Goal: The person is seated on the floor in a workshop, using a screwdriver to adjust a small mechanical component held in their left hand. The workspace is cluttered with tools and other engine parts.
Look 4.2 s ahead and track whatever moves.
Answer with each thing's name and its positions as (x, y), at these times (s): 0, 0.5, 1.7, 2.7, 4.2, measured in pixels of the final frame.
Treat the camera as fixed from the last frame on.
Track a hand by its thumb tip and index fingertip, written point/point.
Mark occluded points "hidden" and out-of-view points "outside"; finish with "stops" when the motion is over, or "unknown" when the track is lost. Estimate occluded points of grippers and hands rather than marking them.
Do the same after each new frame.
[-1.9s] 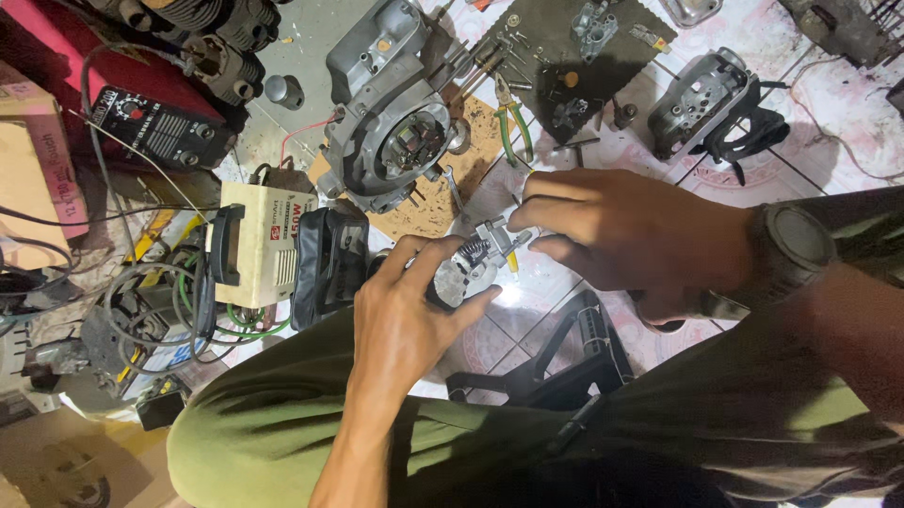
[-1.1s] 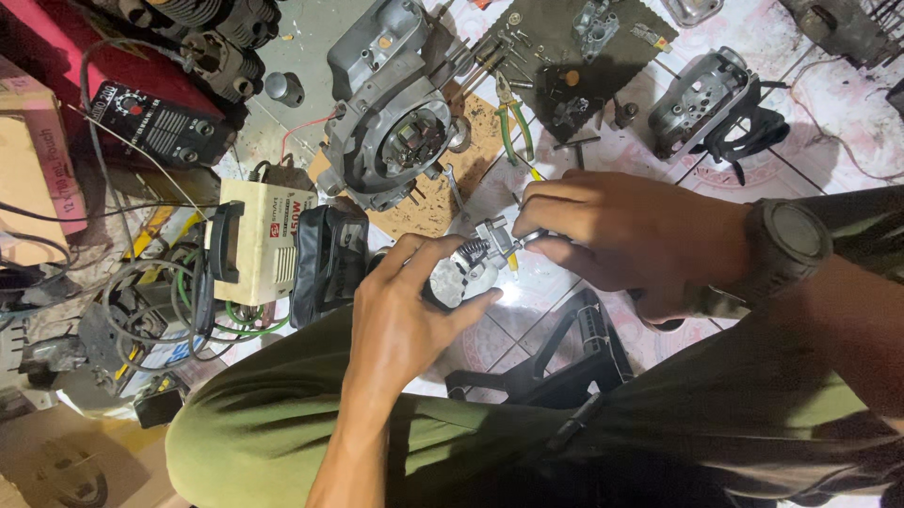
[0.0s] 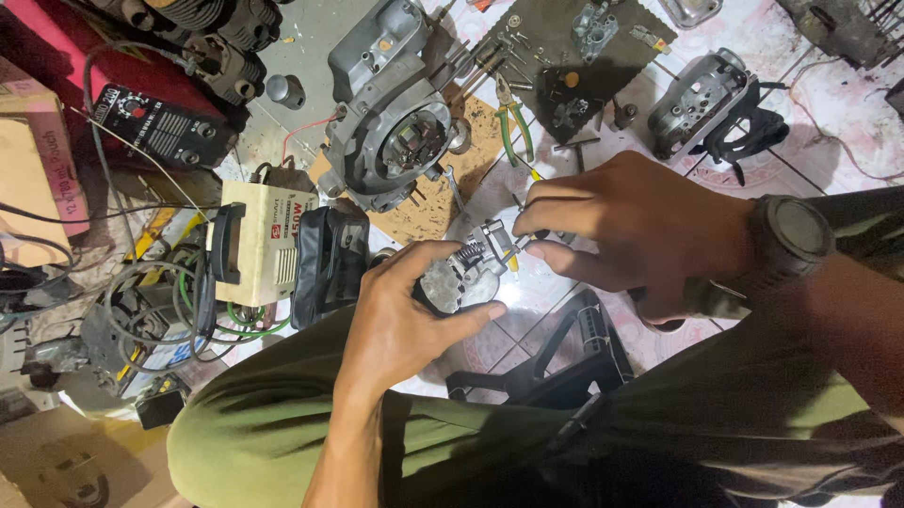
silver metal engine component with spring: (463, 274) (464, 273) (429, 250) (409, 211) (410, 233)
small steel wrench: (528, 241) (529, 244) (554, 200) (485, 157) (454, 188)
left hand: (498, 310)/(463, 253) (499, 306)/(465, 252) (466, 270)/(423, 225) (440, 224)/(396, 191) (440, 245)/(401, 217)
right hand: (550, 252)/(526, 234) (557, 266)/(537, 245) (553, 197)/(528, 191) (493, 198)/(493, 201) (521, 179)/(524, 175)

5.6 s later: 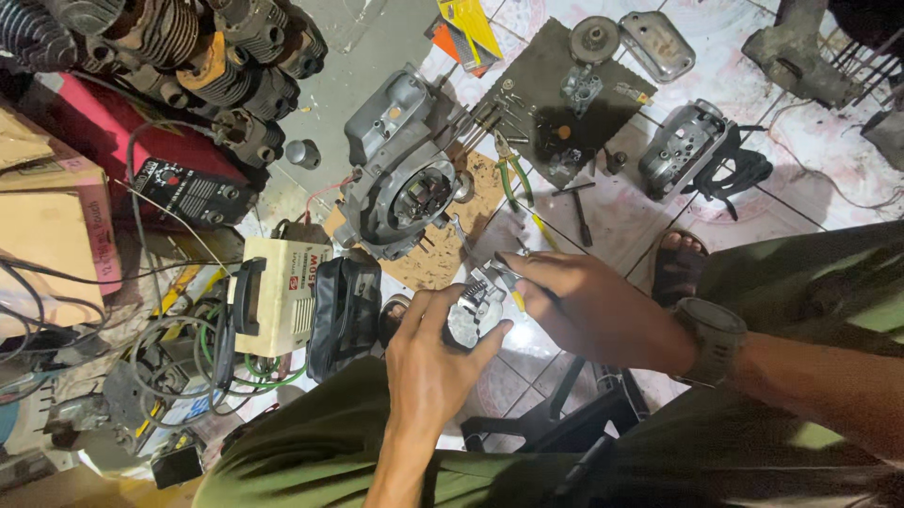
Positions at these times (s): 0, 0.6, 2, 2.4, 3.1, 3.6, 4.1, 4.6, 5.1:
silver metal engine component with spring: (476, 306) (484, 304) (484, 316) (493, 323) (474, 306) (487, 301) (489, 305) (473, 309) (466, 317)
steel combination wrench: (511, 265) (517, 277) (528, 271) (515, 262) (544, 274) (566, 270) (556, 257) (557, 281) (540, 277)
left hand: (503, 322)/(462, 290) (505, 318)/(467, 288) (520, 332)/(478, 303) (528, 354)/(497, 316) (500, 324)/(442, 296) (502, 318)/(462, 304) (505, 320)/(467, 306) (508, 326)/(452, 294) (509, 336)/(448, 299)
right hand: (526, 291)/(507, 257) (531, 288)/(506, 255) (529, 277)/(495, 247) (542, 260)/(508, 254) (545, 279)/(540, 272) (542, 280)/(555, 256) (532, 279)/(540, 242) (546, 279)/(530, 268) (542, 282)/(535, 273)

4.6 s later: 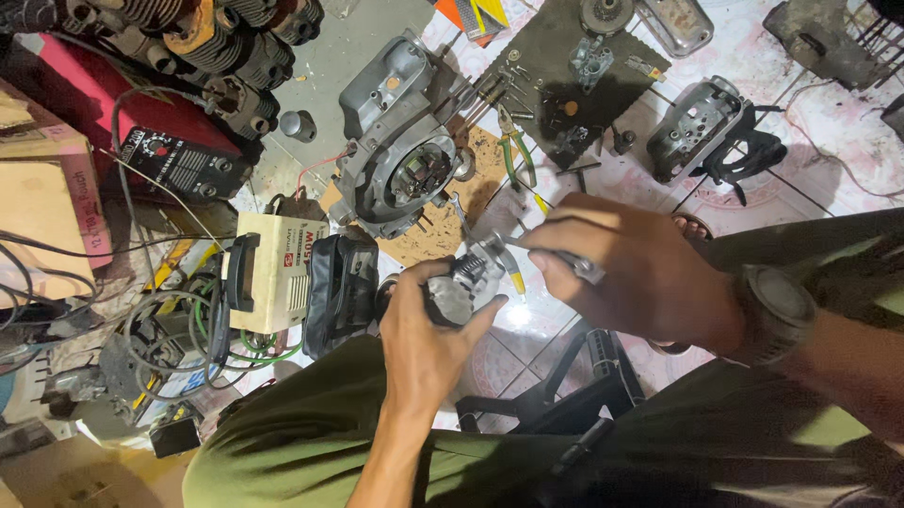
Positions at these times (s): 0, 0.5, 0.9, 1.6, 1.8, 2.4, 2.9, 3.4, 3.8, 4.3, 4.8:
silver metal engine component with spring: (465, 285) (457, 292) (477, 300) (472, 297) (482, 300) (501, 308) (502, 312) (491, 307) (477, 301) (454, 292) (432, 289)
steel combination wrench: (551, 254) (534, 251) (534, 233) (556, 217) (569, 203) (565, 215) (554, 232) (558, 214) (558, 224) (541, 285) (546, 290)
left hand: (499, 304)/(444, 270) (501, 312)/(438, 274) (516, 333)/(465, 282) (500, 321)/(458, 277) (504, 316)/(472, 284) (517, 323)/(494, 292) (518, 322)/(499, 294) (514, 329)/(485, 283) (507, 330)/(455, 272) (487, 322)/(433, 269) (453, 313)/(417, 269)
right hand: (540, 253)/(524, 242) (536, 259)/(529, 248) (550, 227)/(539, 218) (570, 219)/(567, 205) (567, 208)/(579, 197) (552, 173)/(595, 233) (541, 209)/(573, 248) (550, 177)/(578, 215) (548, 238)/(541, 221) (552, 283)/(516, 268) (547, 303)/(531, 285)

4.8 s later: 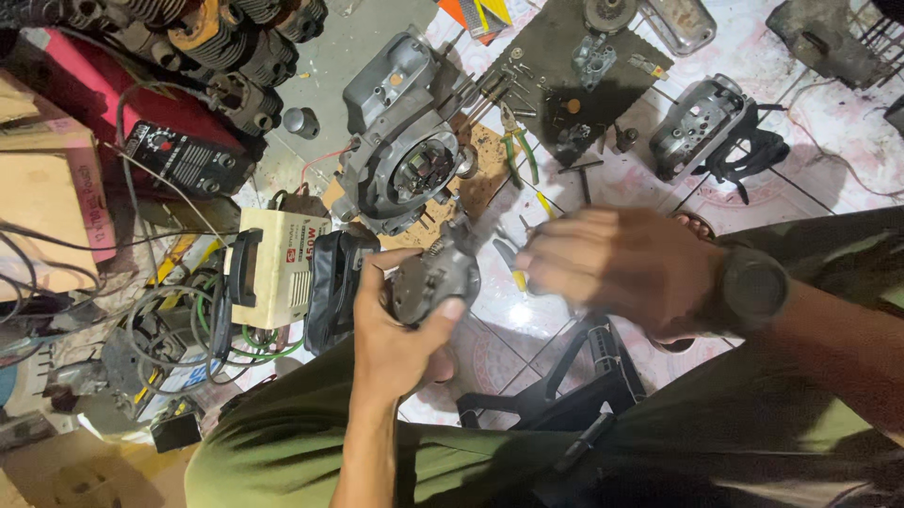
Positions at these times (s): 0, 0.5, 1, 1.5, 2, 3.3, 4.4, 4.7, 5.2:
silver metal engine component with spring: (435, 279) (476, 304) (481, 308) (479, 308) (465, 297) (487, 315) (479, 306) (470, 297) (448, 285)
steel combination wrench: (548, 279) (565, 188) (558, 207) (559, 203) (532, 289) (560, 224) (560, 246) (551, 289) (531, 285)
left hand: (456, 303)/(420, 261) (507, 337)/(456, 272) (508, 339)/(463, 275) (510, 341)/(463, 276) (497, 327)/(445, 268) (516, 349)/(467, 282) (511, 339)/(464, 274) (500, 326)/(448, 266) (474, 309)/(432, 264)
right hand: (550, 293)/(534, 275) (572, 166)/(575, 209) (550, 191)/(573, 215) (568, 205)/(549, 215) (537, 293)/(527, 294) (578, 219)/(581, 231) (560, 259)/(536, 256) (545, 273)/(526, 271) (532, 271)/(507, 263)

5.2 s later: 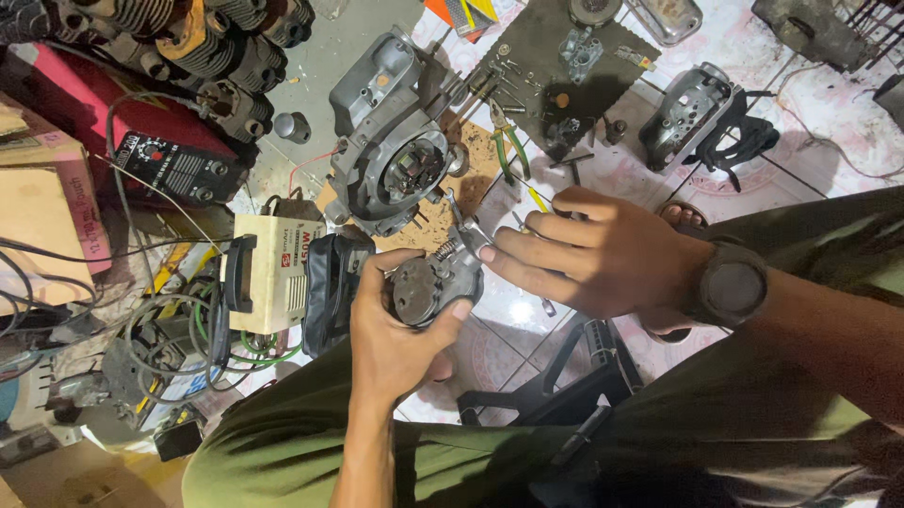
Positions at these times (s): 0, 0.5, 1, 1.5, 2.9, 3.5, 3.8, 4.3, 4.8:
silver metal engine component with spring: (435, 281) (458, 296) (471, 305) (475, 305) (461, 295) (473, 306) (479, 307) (467, 301) (448, 286)
steel combination wrench: (514, 278) (554, 166) (545, 189) (539, 214) (566, 159) (543, 213) (540, 227) (541, 207) (532, 280)
left hand: (461, 304)/(419, 260) (488, 325)/(437, 266) (496, 336)/(453, 270) (498, 330)/(457, 277) (488, 326)/(437, 265) (499, 336)/(452, 275) (506, 338)/(464, 281) (497, 332)/(452, 268) (482, 317)/(428, 263)
right hand: (515, 263)/(490, 256) (555, 164)/(536, 190) (578, 207)/(540, 175) (525, 200)/(560, 246) (568, 152)/(540, 167) (560, 238)/(556, 243) (531, 203)/(518, 252) (539, 221)/(521, 234) (531, 271)/(508, 267)

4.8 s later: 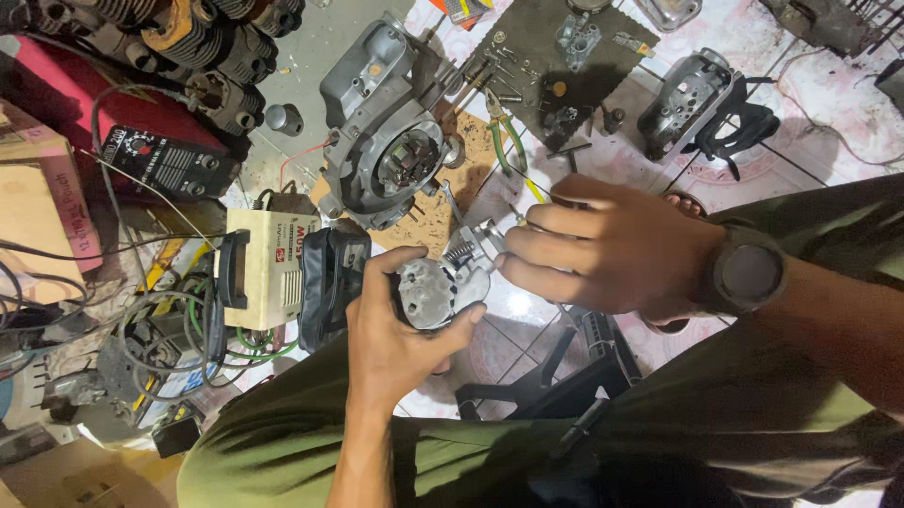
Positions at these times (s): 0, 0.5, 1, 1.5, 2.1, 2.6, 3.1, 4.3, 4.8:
silver metal engine component with spring: (444, 282) (465, 297) (472, 301) (477, 301) (462, 288) (446, 280) (466, 292) (448, 282) (463, 291)
steel combination wrench: (530, 275) (548, 179) (539, 211) (535, 215) (553, 209) (579, 213) (547, 187) (547, 288) (553, 173)
left hand: (478, 313)/(422, 259) (491, 330)/(445, 266) (499, 332)/(458, 273) (504, 337)/(465, 273) (492, 326)/(440, 254) (479, 311)/(428, 256) (492, 328)/(449, 262) (480, 316)/(430, 253) (489, 321)/(448, 258)
right hand: (529, 266)/(505, 263) (571, 188)/(527, 178) (525, 197)/(542, 248) (521, 207)/(530, 248) (539, 230)/(527, 223) (549, 223)/(542, 214) (588, 225)/(536, 175) (534, 283)/(525, 281) (594, 210)/(536, 174)

